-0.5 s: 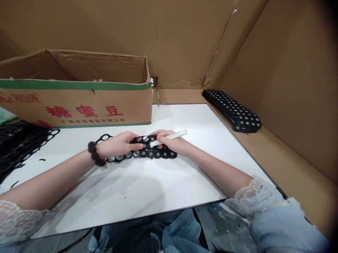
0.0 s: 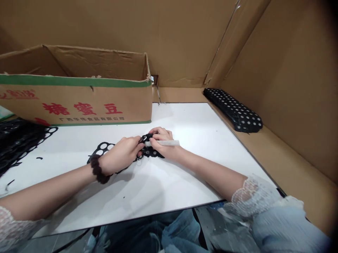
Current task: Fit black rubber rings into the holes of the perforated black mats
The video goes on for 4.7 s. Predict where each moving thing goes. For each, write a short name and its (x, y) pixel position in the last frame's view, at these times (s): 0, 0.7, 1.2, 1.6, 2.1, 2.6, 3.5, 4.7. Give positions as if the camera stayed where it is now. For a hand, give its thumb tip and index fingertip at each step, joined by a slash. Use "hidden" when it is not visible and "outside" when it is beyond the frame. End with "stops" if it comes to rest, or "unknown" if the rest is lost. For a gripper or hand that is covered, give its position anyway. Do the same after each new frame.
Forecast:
black perforated mat: (143, 147) (140, 146) (140, 144) (139, 147) (136, 147) (135, 147) (135, 148) (131, 147)
white pen-like tool: (164, 143) (166, 138) (162, 145) (168, 136) (164, 142) (163, 145) stops
left hand: (143, 144)/(139, 151) (143, 143)/(138, 148) (142, 145)/(136, 149) (142, 142)/(138, 147) (138, 152)/(135, 157) (138, 150)/(136, 156) (138, 151)/(135, 161) (133, 149)/(134, 144)
right hand: (151, 138)/(152, 147) (154, 136)/(156, 148) (149, 139)/(149, 148) (155, 136)/(156, 148) (151, 142)/(154, 153) stops

